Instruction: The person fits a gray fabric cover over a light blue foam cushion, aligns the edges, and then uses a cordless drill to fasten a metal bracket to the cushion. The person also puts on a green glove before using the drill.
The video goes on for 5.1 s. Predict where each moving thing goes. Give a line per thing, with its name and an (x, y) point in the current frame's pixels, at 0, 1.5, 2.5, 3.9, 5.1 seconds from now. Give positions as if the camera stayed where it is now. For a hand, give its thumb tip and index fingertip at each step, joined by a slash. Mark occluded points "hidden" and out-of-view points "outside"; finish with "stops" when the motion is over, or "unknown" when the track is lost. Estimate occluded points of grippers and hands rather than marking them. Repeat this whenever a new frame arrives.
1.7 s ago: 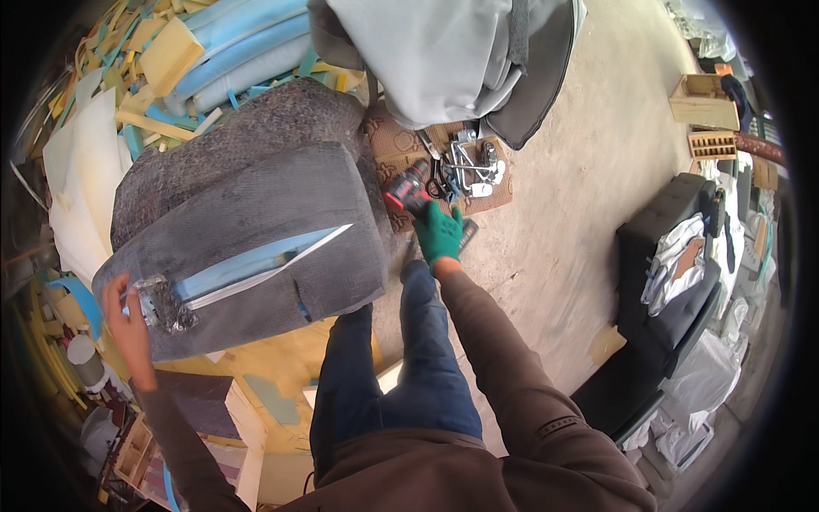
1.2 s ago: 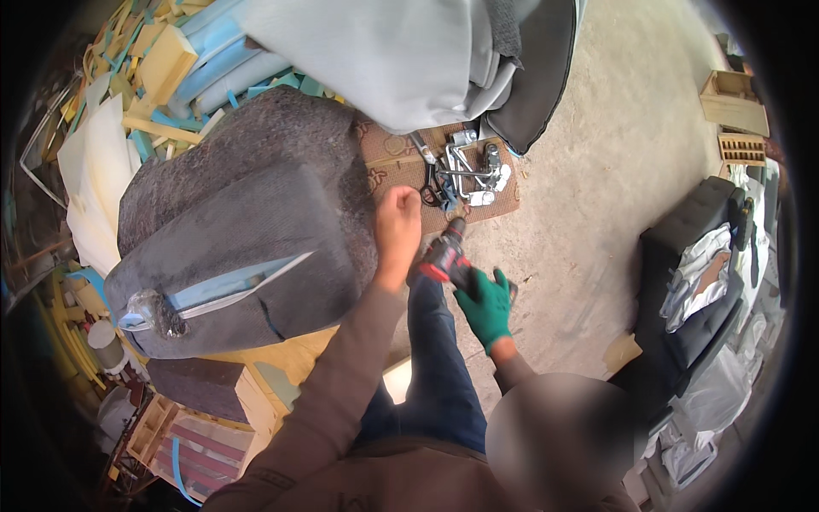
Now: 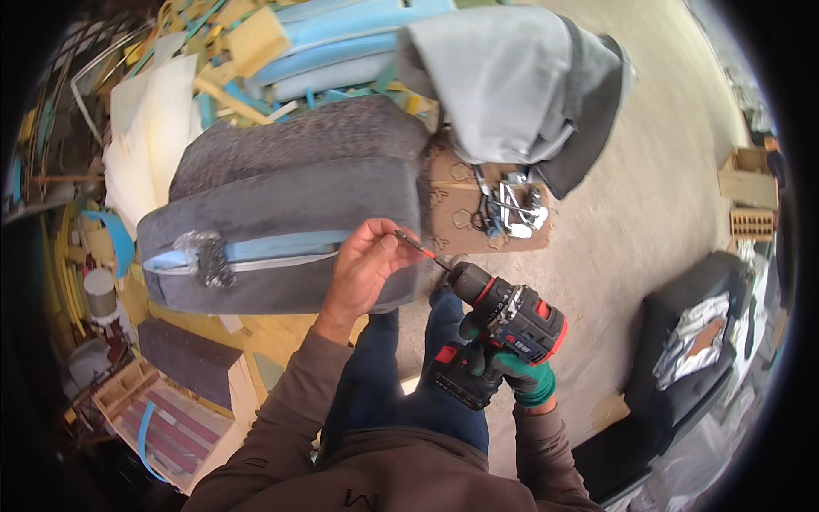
red and black cordless drill: (509, 320) (212, 288) stops
chrome metal bracket with rod: hidden hidden (527, 217) (334, 363) (372, 410)
chrome metal bracket with rod: hidden hidden hidden (274, 381) (171, 282)
left hand: (387, 237)/(397, 231) (181, 175)/(197, 177) (251, 355)/(254, 357) (292, 392)/(289, 371) (376, 436)/(367, 403)
right hand: (489, 360)/(482, 316) (233, 296)/(238, 244) (529, 224)/(540, 210) (352, 358)/(346, 356) (406, 374)/(371, 382)

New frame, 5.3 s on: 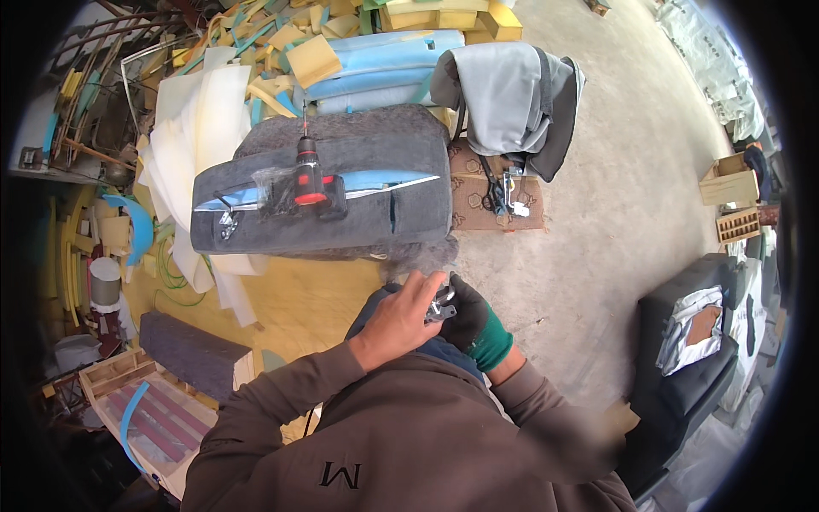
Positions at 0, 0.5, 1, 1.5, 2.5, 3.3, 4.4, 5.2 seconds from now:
chrome metal bracket with rod: (440, 302) (410, 268) (378, 259) (371, 276) (400, 227) (398, 222) (395, 212) (393, 212)
gray fabric cover on blue foam cushion: (343, 186) (343, 186) (343, 186) (343, 186) (343, 186) (348, 178) (332, 163) (315, 154)
left hand: (442, 322)/(441, 275) (404, 293)/(406, 250) (362, 240)/(384, 225) (369, 246)/(386, 248) (389, 210)/(386, 197) (387, 203)/(377, 202) (392, 216)/(384, 205) (388, 225)/(386, 201)
right hand: (457, 276)/(431, 281) (441, 292)/(438, 289) (387, 290)/(383, 289) (375, 275)/(364, 283) (417, 222)/(413, 235) (407, 223)/(409, 237) (403, 220)/(409, 227) (385, 220)/(405, 196)

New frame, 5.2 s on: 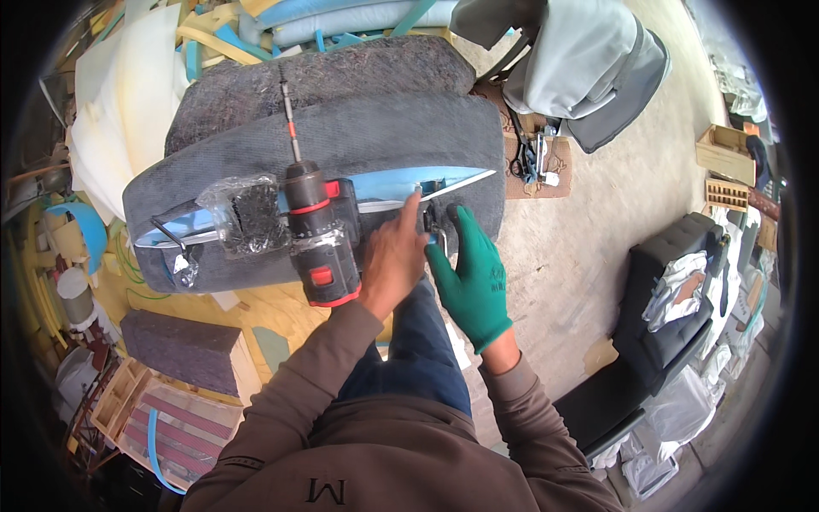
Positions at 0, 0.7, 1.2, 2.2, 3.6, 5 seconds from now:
red and black cordless drill: (321, 243) (315, 226) (636, 277) (546, 265) (538, 264) (526, 273)
chrome metal bracket with rod: (435, 230) (444, 254) stops
gray fabric cover on blue foam cushion: (326, 173) (326, 173) (326, 173) (362, 182) (386, 177) (367, 178)
left hand: (422, 239)/(416, 204) (340, 278)/(340, 266) (449, 259)/(459, 209) (439, 228)/(445, 198) (434, 234)/(444, 204) (412, 194)/(406, 190)
right hand: (429, 251)/(455, 210) (302, 256)/(319, 200) (578, 266)/(576, 245) (520, 293)/(522, 268) (514, 294)/(514, 268) (497, 297)/(500, 279)

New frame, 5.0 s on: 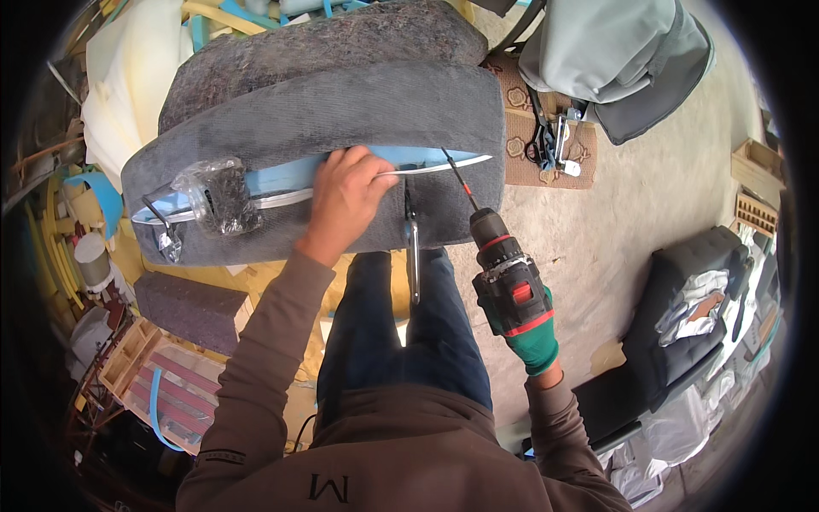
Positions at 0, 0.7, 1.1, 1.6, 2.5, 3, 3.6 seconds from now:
red and black cordless drill: (509, 284) (495, 291) (495, 295) (495, 293) (499, 297) (498, 299) (490, 289)
left hand: (391, 177)/(385, 172) (400, 156)/(395, 156) (396, 187)/(394, 180) (410, 230)/(419, 214) (404, 225)/(412, 209) stops
right hand: (478, 303)/(484, 283) (463, 305)/(476, 286) (462, 308)/(479, 285) (463, 310)/(472, 281) (474, 315)/(485, 278) stops

